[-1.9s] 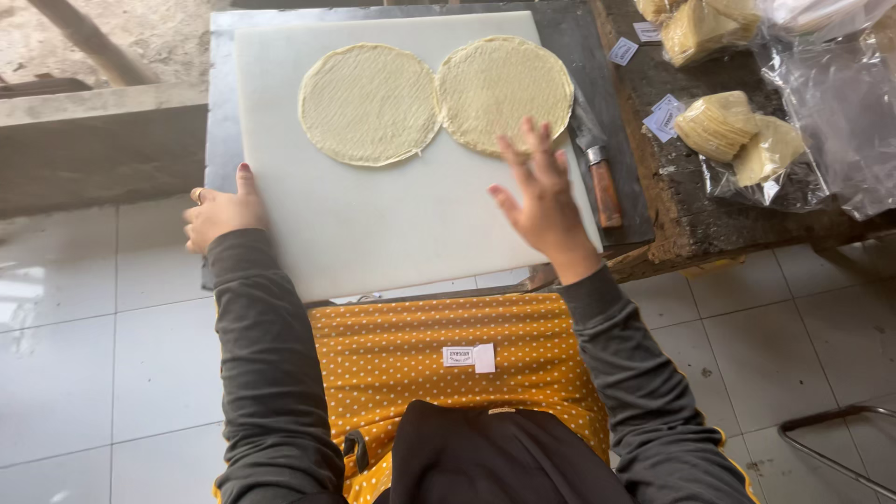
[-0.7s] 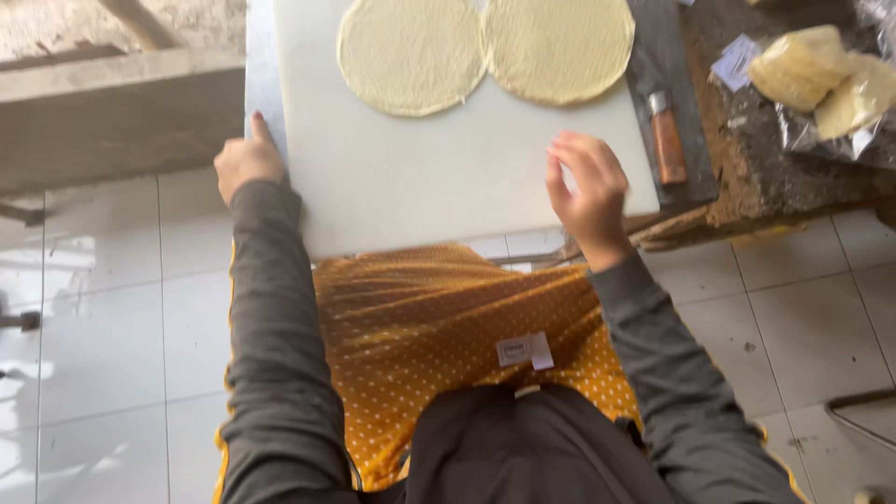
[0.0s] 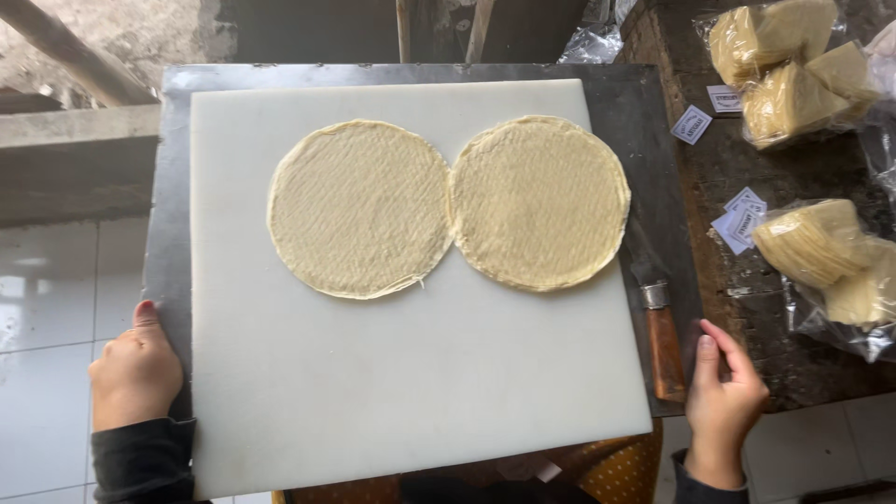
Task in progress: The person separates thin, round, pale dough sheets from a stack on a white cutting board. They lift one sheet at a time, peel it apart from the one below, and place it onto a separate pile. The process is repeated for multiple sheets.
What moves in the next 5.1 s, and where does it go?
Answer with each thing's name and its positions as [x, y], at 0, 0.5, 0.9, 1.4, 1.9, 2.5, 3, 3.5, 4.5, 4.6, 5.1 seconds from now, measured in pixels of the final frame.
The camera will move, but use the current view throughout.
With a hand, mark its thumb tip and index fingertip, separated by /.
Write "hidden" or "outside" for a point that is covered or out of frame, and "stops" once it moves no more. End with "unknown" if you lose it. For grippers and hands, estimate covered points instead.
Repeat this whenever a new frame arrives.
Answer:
thin round dough sheet: [361, 209] [361, 209] [361, 209] [361, 209] [361, 209] [361, 209] [345, 229] [356, 258] [364, 240] [361, 246] [371, 247]
left hand: [141, 305]/[161, 347] [156, 311]/[174, 346] [268, 343]/[230, 331] [385, 307]/[358, 252] [387, 355]/[379, 309] [360, 334]/[365, 314] [287, 273]/[280, 278] [314, 271]/[330, 264] [373, 274]/[380, 288] [381, 281]/[374, 283] [384, 282]/[386, 282]
right hand: [706, 335]/[708, 323] [656, 303]/[666, 279] [443, 356]/[429, 318] [419, 313]/[408, 235] [420, 316]/[419, 258] [424, 324]/[421, 271] [405, 255]/[382, 240] [390, 327]/[358, 302] [380, 283]/[379, 262] [384, 281]/[383, 265] [399, 282]/[395, 270]

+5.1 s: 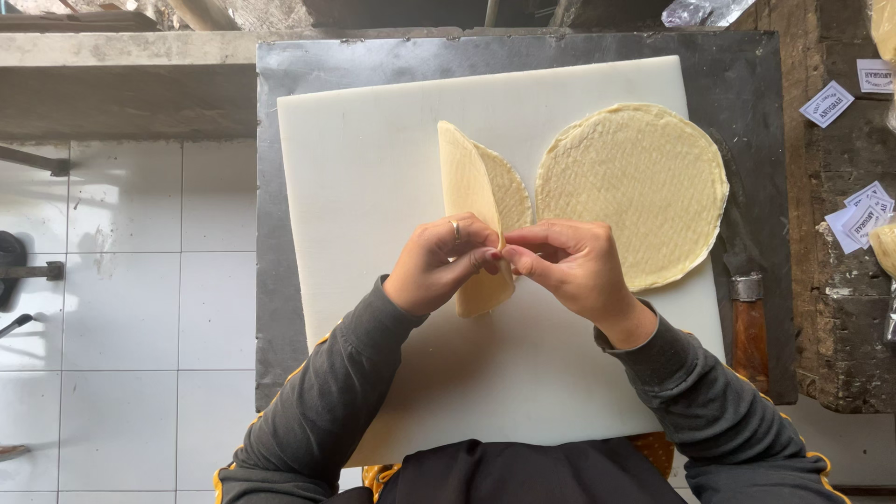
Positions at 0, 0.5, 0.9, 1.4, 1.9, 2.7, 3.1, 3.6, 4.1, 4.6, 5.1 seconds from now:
stack of round dough sheets: [631, 196] [631, 196] [631, 196] [631, 196] [631, 196] [631, 196] [631, 196] [631, 196] [631, 196] [618, 201] [583, 206]
thin round dough sheet: [480, 214] [486, 218] [484, 219] [477, 219] [482, 223] [492, 251] [451, 228] [385, 305] [317, 330] [424, 312] [285, 389]
thin round dough sheet: hidden hidden hidden hidden hidden hidden [586, 216] [711, 208] [659, 166] [619, 194] [581, 195]
left hand: [495, 252]/[497, 252] [498, 253]/[499, 254] [489, 250]/[488, 249] [484, 232]/[472, 238] [473, 239]/[473, 231] [467, 254]/[494, 236] [427, 235]/[428, 206] [330, 304]/[305, 260] [333, 350]/[304, 306] [395, 307]/[382, 269] [297, 387]/[276, 351]
right hand: [511, 254]/[506, 241] [511, 253]/[511, 243] [518, 242]/[513, 241] [517, 240]/[514, 227] [510, 249]/[498, 233] [528, 257]/[501, 233] [614, 212]/[611, 182] [807, 191]/[818, 142] [748, 152]/[744, 96] [643, 180]/[661, 101] [603, 166]/[607, 139]

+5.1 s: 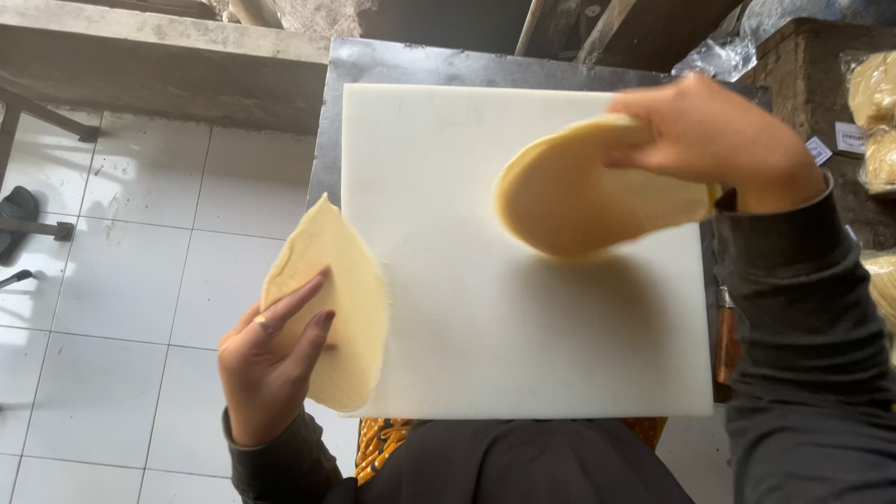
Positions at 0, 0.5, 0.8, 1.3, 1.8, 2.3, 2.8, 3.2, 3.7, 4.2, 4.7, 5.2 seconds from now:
stack of round dough sheets: [595, 193] [381, 164] [379, 156] stops
thin round dough sheet: [328, 304] [367, 365] [503, 217] [557, 193] [556, 179] [544, 176] [542, 180] [541, 176] [536, 181] [535, 200] [533, 207] [535, 210]
thin round dough sheet: [595, 182] [374, 156] [377, 148] stops
left hand: [329, 314]/[317, 276] [390, 355]/[389, 313] [478, 239]/[485, 198] [507, 215]/[500, 212] [566, 252]/[549, 236] [565, 244]/[558, 230] [555, 239]/[554, 231] [540, 227]/[553, 217] [541, 228]/[554, 222] [532, 226]/[553, 214] [532, 227]/[558, 215] [529, 230]/[544, 224]
right hand: [615, 161]/[620, 140] [418, 144]/[437, 107] [616, 165]/[543, 137] [591, 200]/[585, 185] [576, 240]/[565, 221] [572, 240]/[573, 208] [568, 247]/[573, 211] [568, 240]/[565, 231] [574, 227]/[568, 216] [585, 237]/[565, 225] [580, 241]/[569, 230] [579, 255]/[570, 239]

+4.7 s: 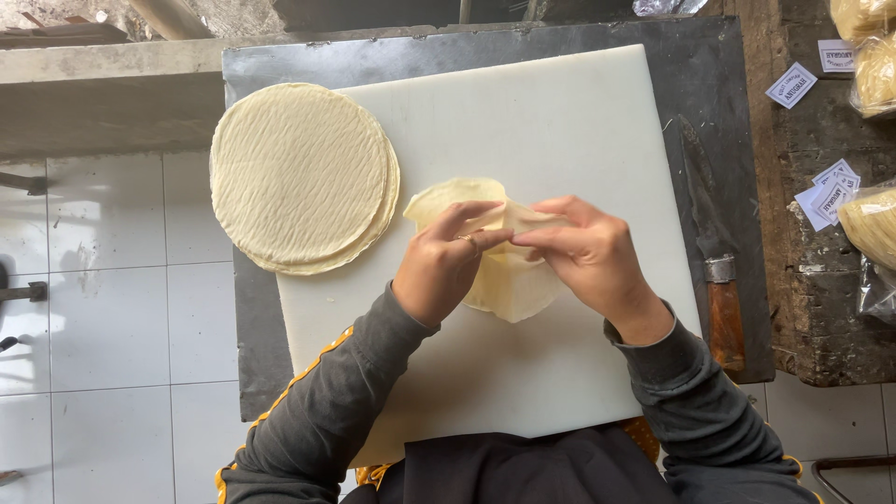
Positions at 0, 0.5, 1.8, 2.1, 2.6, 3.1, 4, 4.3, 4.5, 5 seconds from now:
thin round dough sheet: [459, 237] [468, 233] [464, 229] [452, 231] [365, 263] [327, 304] [327, 304] [339, 290] [337, 290] [394, 406]
thin round dough sheet: [528, 259] [533, 241] [596, 215] [613, 217] [712, 231] [554, 356] [527, 223] stops
left hand: [479, 240]/[503, 225] [478, 241]/[492, 232] [437, 212]/[431, 183] [410, 225]/[401, 195] [311, 232]/[295, 212] [500, 360]/[476, 198] [402, 168]/[396, 157] [343, 184]/[367, 165] [339, 218]/[370, 208] [430, 296]/[417, 290]
right hand: [535, 244]/[520, 236] [537, 258]/[524, 243] [647, 196]/[635, 173] [688, 201]/[679, 173] [791, 212]/[805, 172] [640, 374]/[593, 332] [550, 219]/[549, 162] [499, 243]/[499, 201] [431, 295]/[438, 265] [415, 336]/[419, 293]

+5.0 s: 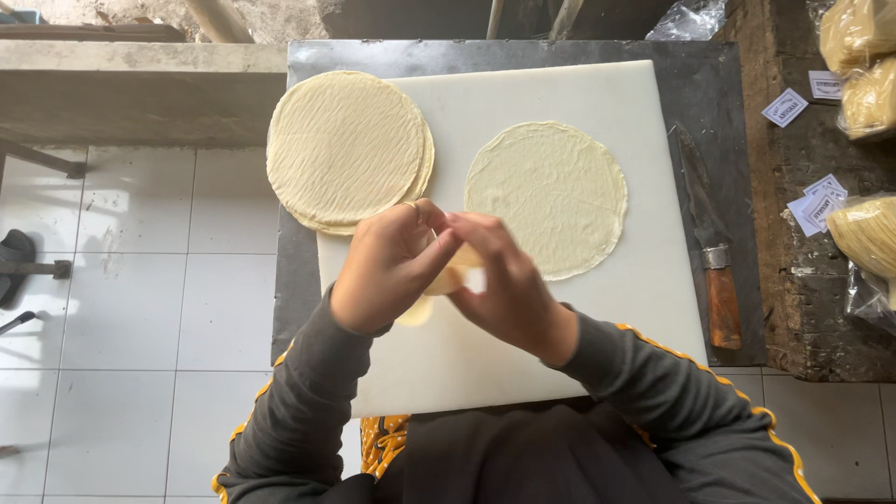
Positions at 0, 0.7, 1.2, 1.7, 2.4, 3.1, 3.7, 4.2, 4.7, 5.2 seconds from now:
thin round dough sheet: [437, 269] [569, 141] [552, 193] stops
thin round dough sheet: [346, 147] [346, 147] [346, 147] [346, 147] [342, 148] [402, 164] [401, 162] [413, 159] [405, 169] [406, 172]
left hand: [458, 235]/[445, 235] [502, 135]/[484, 116] [495, 250]/[498, 246] [500, 264]/[500, 251] [414, 165]/[405, 166] [466, 203]/[457, 201] [457, 174]/[455, 176] [453, 183]/[462, 168] [438, 179]/[443, 167] [453, 175]/[446, 166]
right hand: [440, 275]/[453, 219] [633, 144]/[643, 142] [598, 255]/[593, 246] [598, 270]/[595, 248] [468, 184]/[462, 177] [478, 174]/[470, 177] [483, 173]/[472, 175] [491, 176]/[480, 170] [477, 180]/[466, 165] [481, 182]/[462, 173]

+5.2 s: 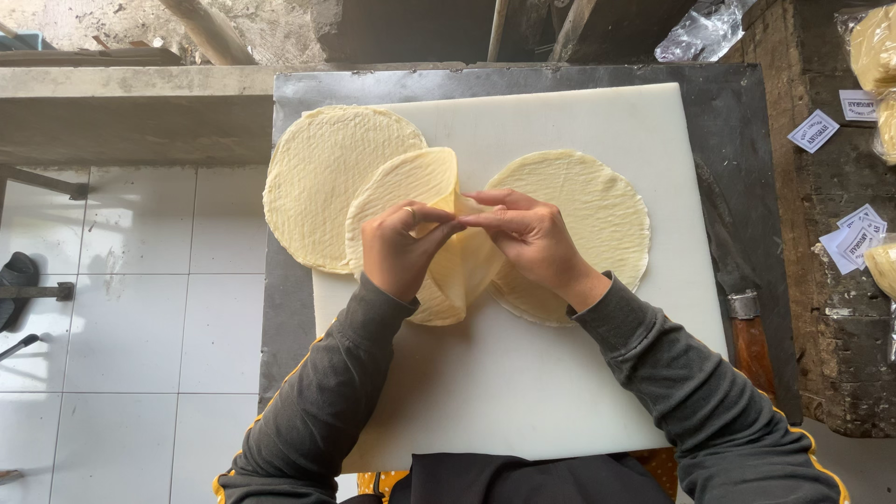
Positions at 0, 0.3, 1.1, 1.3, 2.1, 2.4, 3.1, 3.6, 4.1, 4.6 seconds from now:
thin round dough sheet: [410, 231] [411, 233] [435, 252] [434, 247] [428, 254] [407, 214] [384, 199] [370, 226] stops
thin round dough sheet: [479, 249] [480, 240] [483, 248] [491, 235] [485, 240] [486, 204] [604, 179] [637, 391] [565, 180] [561, 237]
left hand: [459, 222]/[452, 213] [438, 222]/[454, 202] [433, 221]/[446, 204] [432, 210]/[433, 202] [426, 210]/[428, 204] [382, 180]/[385, 174] [325, 175]/[323, 169] [577, 379]/[619, 257] [531, 241]/[546, 202] [510, 289]/[525, 278]
right hand: [488, 227]/[468, 219] [499, 215]/[488, 206] [498, 230]/[474, 214] [500, 212]/[488, 203] [514, 229]/[486, 214] [531, 195]/[516, 177] [694, 172]/[692, 140] [677, 365]/[629, 314] [637, 234]/[646, 224] [623, 298]/[617, 294]

